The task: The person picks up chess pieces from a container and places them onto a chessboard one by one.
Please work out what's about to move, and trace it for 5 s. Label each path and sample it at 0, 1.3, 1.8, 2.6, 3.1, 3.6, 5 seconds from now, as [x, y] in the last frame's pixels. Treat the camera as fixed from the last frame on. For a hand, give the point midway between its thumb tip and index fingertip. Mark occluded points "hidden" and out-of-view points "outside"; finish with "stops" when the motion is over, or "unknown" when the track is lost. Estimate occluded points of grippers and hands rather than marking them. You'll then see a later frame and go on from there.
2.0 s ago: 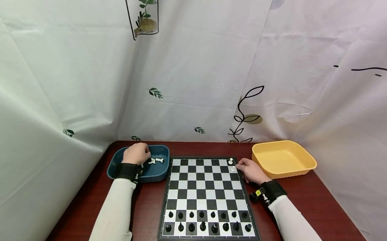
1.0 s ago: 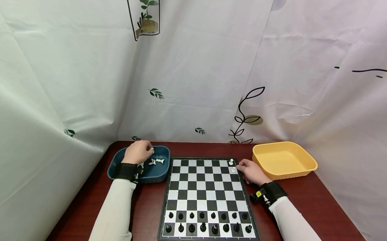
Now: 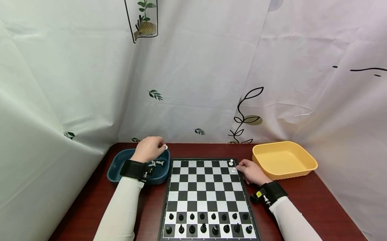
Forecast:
white chess knight: [165, 147] [205, 155] [215, 159] [221, 163] [223, 163] stops
left hand: [165, 147] [206, 156] [216, 160] [223, 161] [225, 162] [227, 162] [199, 144]

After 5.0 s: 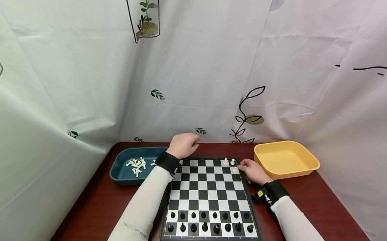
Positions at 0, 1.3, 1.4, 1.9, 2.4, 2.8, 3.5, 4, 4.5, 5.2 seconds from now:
left hand: [200, 143] [163, 142] [160, 143] [149, 145] [144, 150] [143, 155] [143, 162] [143, 161] [142, 161] [142, 158]

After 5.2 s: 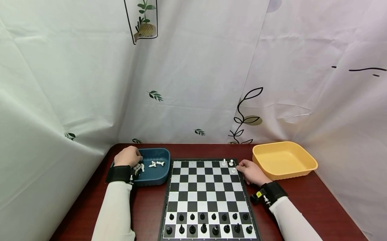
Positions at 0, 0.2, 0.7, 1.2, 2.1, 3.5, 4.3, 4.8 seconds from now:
white chess pawn: hidden hidden hidden [142, 147] [164, 144] [200, 154] [215, 166] [220, 168]
left hand: [140, 160] [140, 159] [135, 157] [140, 150] [165, 147] [204, 157] [218, 168] [223, 172]

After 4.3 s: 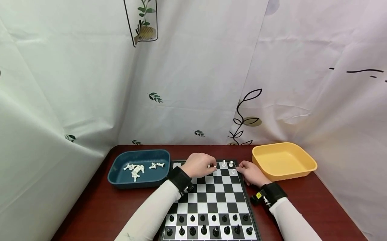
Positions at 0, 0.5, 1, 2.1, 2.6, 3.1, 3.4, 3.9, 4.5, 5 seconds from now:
white chess pawn: [215, 167] [220, 169] [223, 170] stops
left hand: [218, 169] [222, 173] [226, 173] [228, 172] [227, 171] [221, 166] [214, 162] [197, 158] [175, 152] [160, 156]

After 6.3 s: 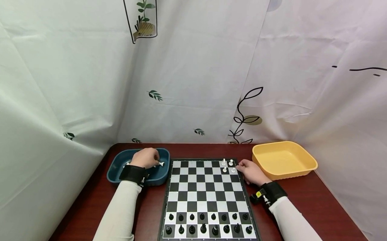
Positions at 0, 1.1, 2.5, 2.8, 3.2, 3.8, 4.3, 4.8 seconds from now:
tall white chess piece: [160, 163] [161, 162] [159, 156] [160, 154] [162, 153] [166, 150] [173, 152] [184, 153]
left hand: [158, 163] [156, 165] [160, 153] [160, 151] [162, 149] [165, 149] [173, 150] [185, 152]

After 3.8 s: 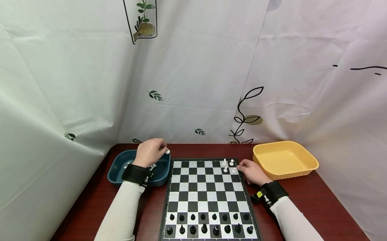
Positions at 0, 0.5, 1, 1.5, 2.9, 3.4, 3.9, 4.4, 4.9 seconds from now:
tall white chess piece: [167, 151] [174, 152] [185, 154] [195, 157] [201, 162] stops
left hand: [166, 149] [174, 150] [185, 152] [197, 156] [203, 161] [202, 159] [189, 152] [173, 148] [159, 149]

